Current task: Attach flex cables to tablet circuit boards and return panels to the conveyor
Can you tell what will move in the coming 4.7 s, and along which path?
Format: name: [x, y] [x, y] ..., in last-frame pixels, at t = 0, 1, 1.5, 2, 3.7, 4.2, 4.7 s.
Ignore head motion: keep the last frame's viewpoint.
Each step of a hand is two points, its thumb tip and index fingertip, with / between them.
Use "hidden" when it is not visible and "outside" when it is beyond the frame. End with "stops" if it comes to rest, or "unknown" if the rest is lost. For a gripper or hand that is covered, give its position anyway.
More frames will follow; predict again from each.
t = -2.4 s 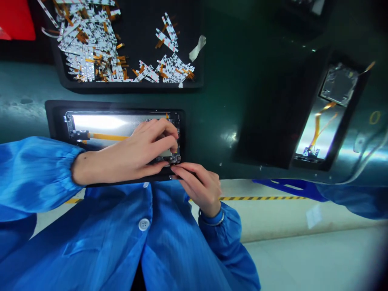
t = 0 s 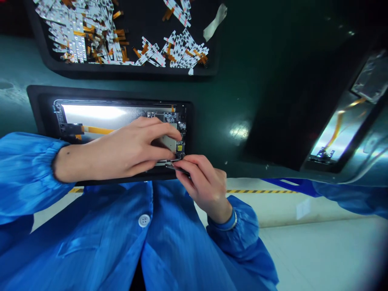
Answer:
tablet panel in black foam tray: [113, 134] hidden hidden [231, 27] hidden hidden hidden
metal tweezers: [178, 169] hidden hidden hidden [153, 40] [157, 29] [180, 25]
right hand: [179, 167]/[174, 165] [304, 96]/[273, 96] [340, 88]/[341, 84] outside [146, 54]/[146, 48] [145, 45]/[146, 45] [162, 36]/[165, 42]

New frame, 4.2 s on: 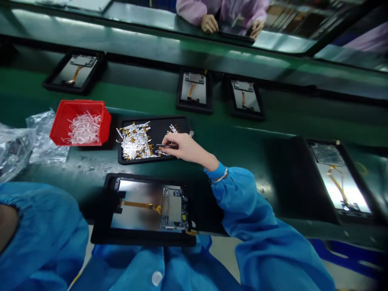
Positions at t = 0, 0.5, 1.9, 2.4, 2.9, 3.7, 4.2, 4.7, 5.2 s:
metal tweezers: [168, 145] [177, 148] [179, 148] [198, 173] [188, 184] [205, 173] [200, 174] stops
white and orange flex cable: hidden hidden [163, 151] [179, 176] [177, 185] stops
right hand: [163, 150]/[163, 150] [170, 152]/[172, 152] [170, 152]/[166, 146] [185, 177]/[181, 178] [183, 183]/[176, 185] [200, 177]/[191, 177] [189, 176]/[198, 173] stops

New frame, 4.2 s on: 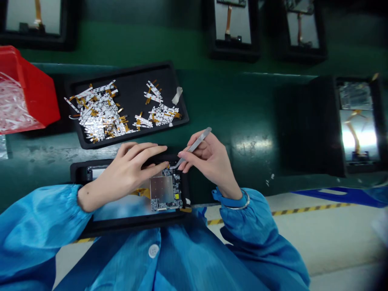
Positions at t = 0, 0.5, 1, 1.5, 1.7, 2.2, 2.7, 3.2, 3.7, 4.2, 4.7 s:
metal tweezers: [193, 148] [192, 148] [193, 147] [194, 148] [194, 149] [235, 172] [206, 218] [198, 229] [188, 229] [185, 229] [180, 225]
left hand: [156, 168]/[168, 163] [153, 178]/[164, 172] [155, 183]/[165, 173] [155, 180]/[167, 171] [154, 179]/[167, 171] [152, 181]/[167, 173] [153, 178]/[169, 171] [174, 203]/[173, 205] [158, 200]/[159, 202] stops
right hand: [178, 154]/[190, 146] [179, 150]/[192, 145] [179, 151]/[192, 146] [178, 152]/[193, 148] [179, 152]/[193, 147] [228, 159]/[228, 171] [188, 213]/[193, 214] [185, 219]/[180, 221] [179, 219]/[175, 221] [181, 218]/[173, 219] [180, 218]/[173, 215]

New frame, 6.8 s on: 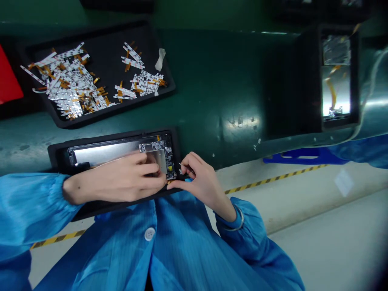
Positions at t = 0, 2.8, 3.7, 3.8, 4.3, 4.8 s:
tablet panel in black foam tray: [116, 2] hidden [123, 177] stops
metal tweezers: [187, 171] [199, 73] [140, 55] [137, 61] [141, 62] [160, 98]
white and orange flex cable: hidden hidden [118, 63] [119, 65] [109, 73] [133, 119]
right hand: [163, 181]/[185, 175] [182, 81]/[179, 84] [127, 67]/[133, 68] [128, 74]/[131, 73] [120, 77]/[118, 67] [140, 109]/[137, 121]

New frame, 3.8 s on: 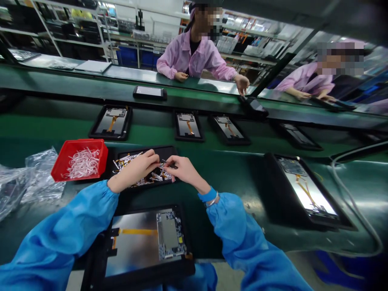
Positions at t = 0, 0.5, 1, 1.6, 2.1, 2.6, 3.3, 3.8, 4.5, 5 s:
metal tweezers: [170, 164] [173, 168] [182, 189] [184, 208] [179, 206] [182, 209] [178, 206] [178, 205] [180, 206] [190, 190]
white and orange flex cable: [161, 165] [157, 170] [167, 199] [169, 208] [165, 206] [167, 208] stops
left hand: [157, 163]/[156, 165] [154, 171]/[145, 176] [165, 197]/[159, 206] [123, 182]/[124, 178] [152, 210]/[159, 207] [155, 212]/[163, 205] [156, 211]/[160, 206] [155, 211]/[163, 206] [154, 214]/[166, 208] [159, 215]/[169, 208]
right hand: [164, 169]/[165, 169] [162, 173]/[161, 167] [172, 194]/[166, 198] [173, 207]/[170, 209] [171, 204]/[170, 207] [174, 209]/[171, 210] [173, 204]/[173, 207] [175, 205]/[173, 207] [174, 205]/[172, 203] [183, 194]/[180, 196]

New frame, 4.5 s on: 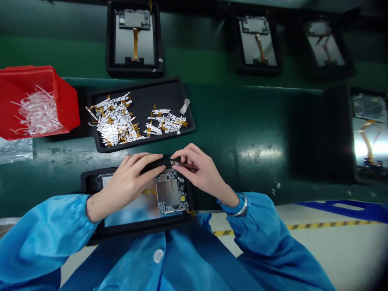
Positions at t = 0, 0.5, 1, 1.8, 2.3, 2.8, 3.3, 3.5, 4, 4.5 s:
metal tweezers: [183, 165] [200, 146] [195, 150] [195, 151] [195, 151] [196, 151] [196, 150] [197, 151] [213, 217] [205, 233]
left hand: [150, 175]/[165, 167] [156, 177]/[169, 167] [152, 176]/[172, 169] [171, 166]/[168, 165] [162, 183]/[172, 176] [161, 185]/[171, 176] [160, 184]/[173, 174] [157, 184]/[173, 176] [159, 184]/[172, 176] [164, 191]/[176, 184]
right hand: [175, 165]/[174, 162] [188, 153]/[185, 155] [181, 157]/[191, 147] [181, 157]/[193, 148] [180, 158]/[193, 149] [180, 157]/[194, 150] [178, 158]/[193, 151] [182, 155]/[195, 150] [199, 212]/[202, 215] [192, 220]/[187, 221]

